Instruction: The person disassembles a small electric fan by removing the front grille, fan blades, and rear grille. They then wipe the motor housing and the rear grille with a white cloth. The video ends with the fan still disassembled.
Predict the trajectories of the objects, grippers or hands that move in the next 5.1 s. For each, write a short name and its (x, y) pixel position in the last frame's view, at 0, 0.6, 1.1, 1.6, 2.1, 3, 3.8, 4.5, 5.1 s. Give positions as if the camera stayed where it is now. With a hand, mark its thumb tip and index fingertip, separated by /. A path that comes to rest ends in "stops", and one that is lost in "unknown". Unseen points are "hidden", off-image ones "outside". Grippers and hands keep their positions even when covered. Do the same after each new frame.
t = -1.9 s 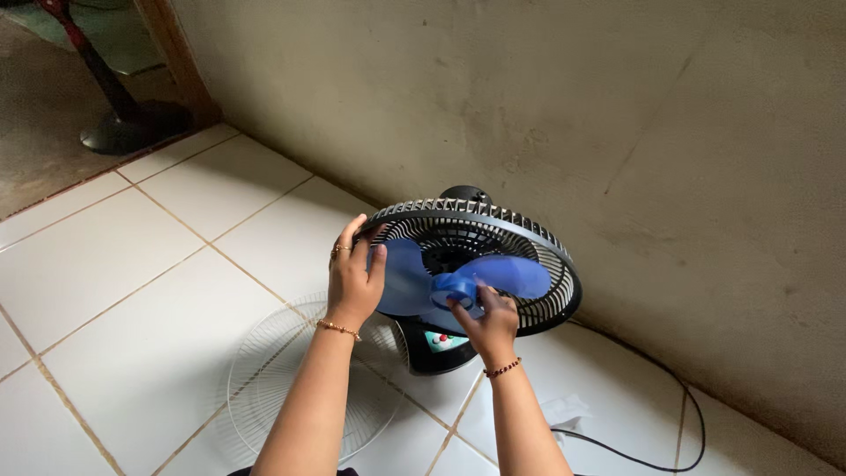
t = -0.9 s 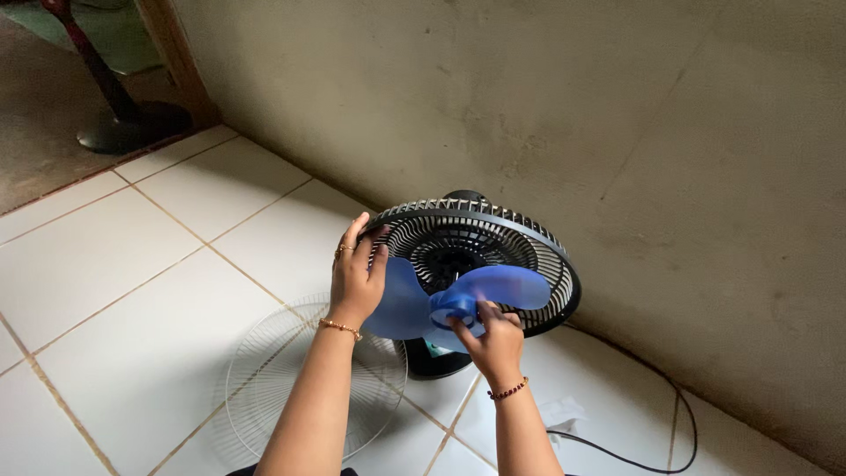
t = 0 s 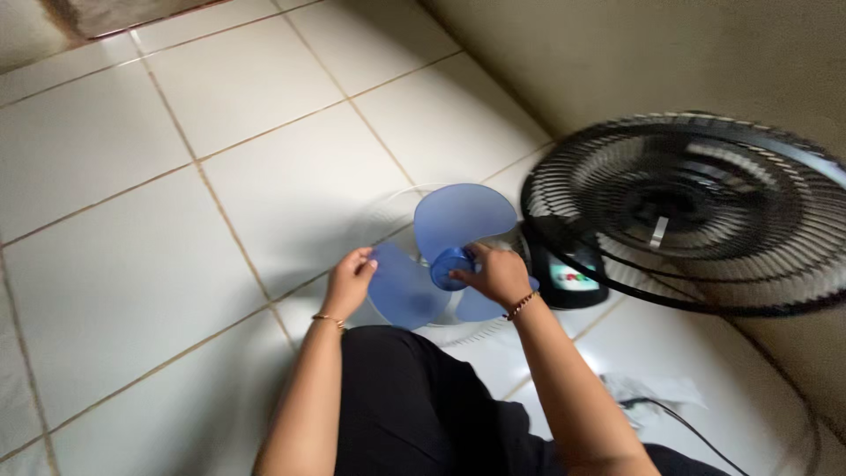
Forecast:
blue fan blades: (451, 270) (442, 278) (439, 280) (438, 270) (506, 320) stops
black rear grille: (681, 214) (681, 214) (681, 214) (681, 214) (681, 214) (681, 238) stops
black plastic lock nut: (665, 209) (665, 209) (665, 209) (665, 209) (665, 209) (662, 228) (638, 217) (666, 231) (655, 224)
left hand: (375, 262)/(372, 250) (383, 280)/(372, 260) (396, 285)/(369, 267) (413, 272)/(393, 247) (525, 179)/(570, 153) (576, 164)/(609, 134) (578, 165)/(609, 138) (578, 169)/(610, 140) (585, 163)/(612, 139)
right hand: (452, 277)/(468, 249) (444, 283)/(456, 266) (441, 285)/(451, 268) (464, 269)/(474, 250) (645, 231)/(629, 239) (650, 217)/(616, 232) (630, 213)/(599, 218) (607, 219)/(637, 234) (638, 214)/(612, 215)

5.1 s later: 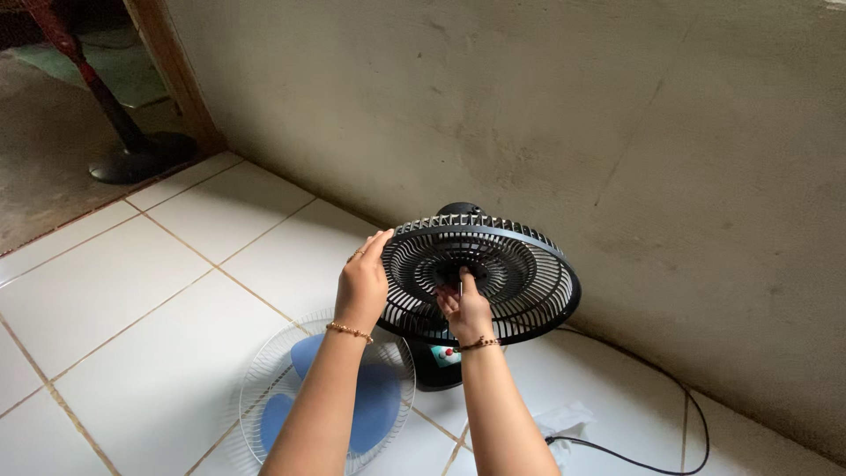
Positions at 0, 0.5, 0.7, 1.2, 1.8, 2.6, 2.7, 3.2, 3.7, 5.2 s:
left hand: (378, 252)/(388, 231) (380, 253)/(389, 232) (378, 255)/(387, 233) (395, 257)/(387, 227) (387, 255)/(393, 228) stops
right hand: (465, 270)/(452, 277) (441, 277)/(467, 273) (475, 271)/(462, 280) (449, 274)/(478, 277) (465, 275)/(457, 288) (466, 268)/(454, 283) (455, 275)/(473, 282) (482, 277)/(462, 270) (445, 286)/(465, 282) (450, 276)/(483, 284)

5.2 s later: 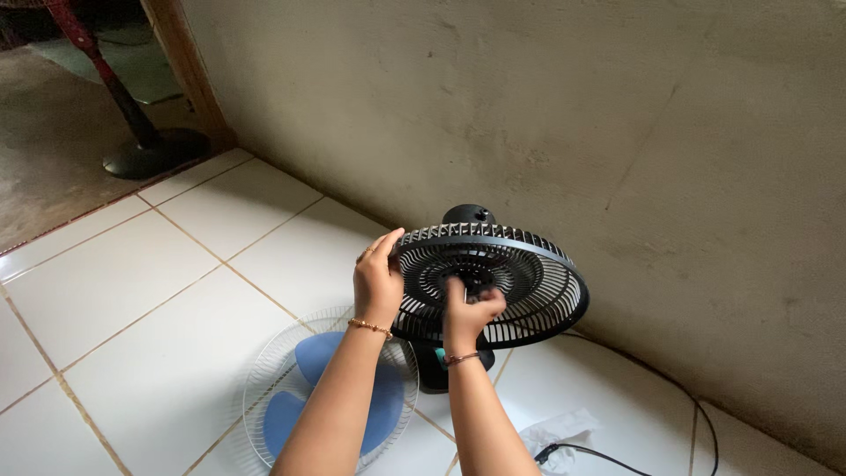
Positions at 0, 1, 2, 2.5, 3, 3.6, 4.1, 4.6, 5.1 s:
black rear grille: (481, 286) (479, 283) (479, 284) (479, 282) (478, 284) (478, 284) (479, 284) (476, 291) (445, 310)
black plastic lock nut: (469, 284) (462, 280) (462, 286) (465, 281) (461, 283) (462, 285) (461, 293) (477, 350) (447, 354)
left hand: (392, 256)/(399, 229) (392, 257)/(398, 230) (389, 257)/(396, 232) (389, 259)/(396, 232) (388, 258)/(395, 232) (390, 258)/(395, 232) (390, 259)/(395, 234) (389, 264)/(397, 240) (343, 286)/(344, 265)
right hand: (457, 277)/(491, 285) (482, 278)/(464, 274) (451, 280)/(484, 281) (472, 274)/(476, 283) (483, 282)/(466, 275) (466, 271)/(466, 282) (444, 289)/(479, 282) (465, 353)/(488, 337) (443, 365)/(448, 339)

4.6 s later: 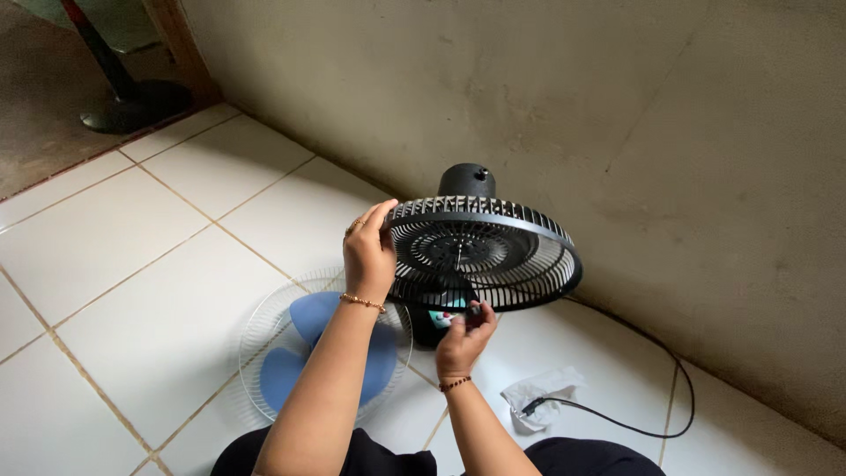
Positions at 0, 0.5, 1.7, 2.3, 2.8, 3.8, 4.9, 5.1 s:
black rear grille: (473, 254) (441, 273) (269, 307) (295, 310) (321, 313) (331, 328) (312, 328) (312, 328)
black plastic lock nut: (472, 313) (441, 318) (373, 359) (370, 358) (360, 366) stops
left hand: (385, 227)/(393, 201) (337, 248)/(337, 226) (182, 377)/(184, 372) (218, 372)/(222, 370) (244, 365)/(246, 364) (264, 370)/(258, 376) (469, 384)/(467, 361) (499, 396)/(497, 377)
right hand: (460, 316)/(482, 301) (438, 328)/(444, 302) (377, 374)/(384, 343) (398, 328)/(391, 331) (402, 335)/(399, 332) (408, 344)/(416, 348) (498, 360)/(497, 358) (534, 371)/(537, 358)

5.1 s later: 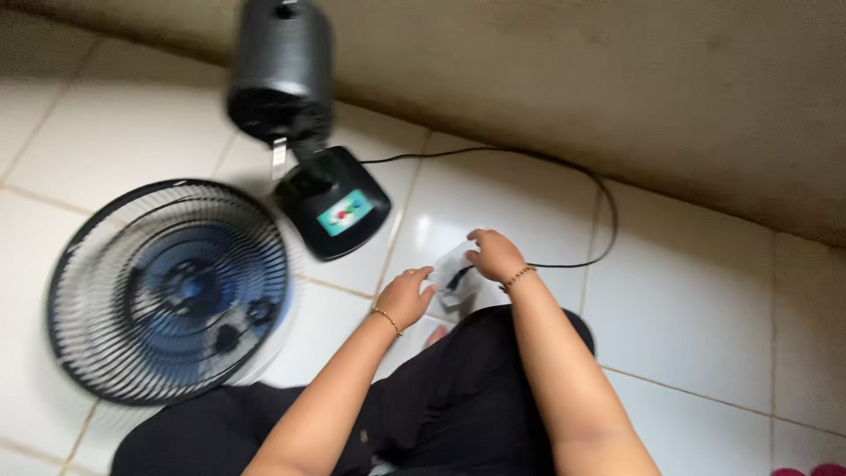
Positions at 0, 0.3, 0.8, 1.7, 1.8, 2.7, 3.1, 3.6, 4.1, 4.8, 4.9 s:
white cloth: (457, 274) (471, 267) (454, 274) (393, 278) (401, 245) (394, 65) (388, 41) outside outside (386, 46) (390, 66)
left hand: (433, 288)/(430, 269) (451, 283)/(438, 262) (437, 275)/(431, 269) (368, 264)/(361, 248) (337, 229)/(327, 213) (355, 106)/(317, 84) (382, 110)/(307, 78) (373, 111)/(250, 49) (376, 112)/(290, 66) (324, 93)/(314, 92) (305, 91)/(316, 91)
right hand: (467, 253)/(469, 238) (467, 278)/(468, 244) (456, 263)/(455, 256) (420, 260)/(398, 227) (434, 235)/(414, 210) (411, 87)/(392, 67) (402, 83)/(384, 60) (296, 53)/(312, 76) outside/(353, 18) (412, 92)/(380, 76) (417, 110)/(389, 88)

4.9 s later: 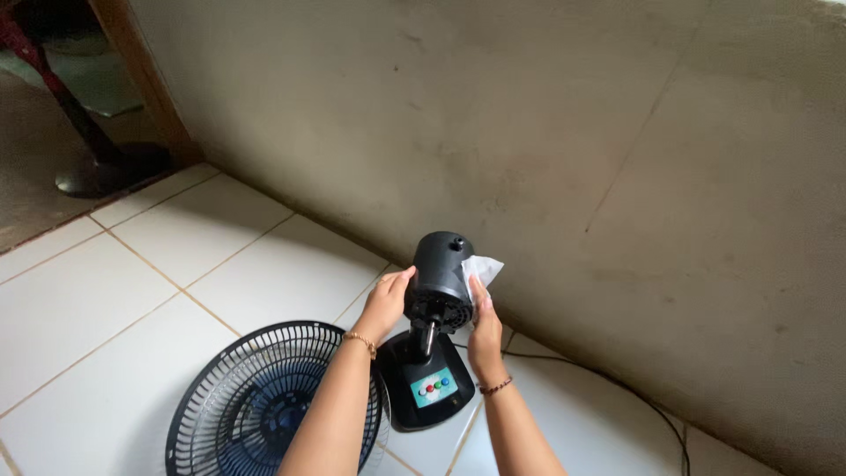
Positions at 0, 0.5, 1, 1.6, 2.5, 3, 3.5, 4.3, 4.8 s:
white cloth: (480, 274) (453, 260) (452, 276) (499, 296) (416, 243) (443, 231) (472, 309) (417, 364) (416, 357)
left hand: (408, 270)/(414, 270) (406, 272)/(418, 268) (407, 276)/(421, 269) (415, 273)/(415, 255) (434, 285)/(374, 244) (425, 280)/(397, 242) stops
right hand: (488, 299)/(469, 278) (441, 306)/(435, 283) (446, 328)/(424, 309) (509, 318)/(509, 296) (392, 260)/(401, 278) (478, 211)/(446, 231) (487, 322)/(464, 311) (435, 348)/(413, 339) (432, 329)/(409, 323)

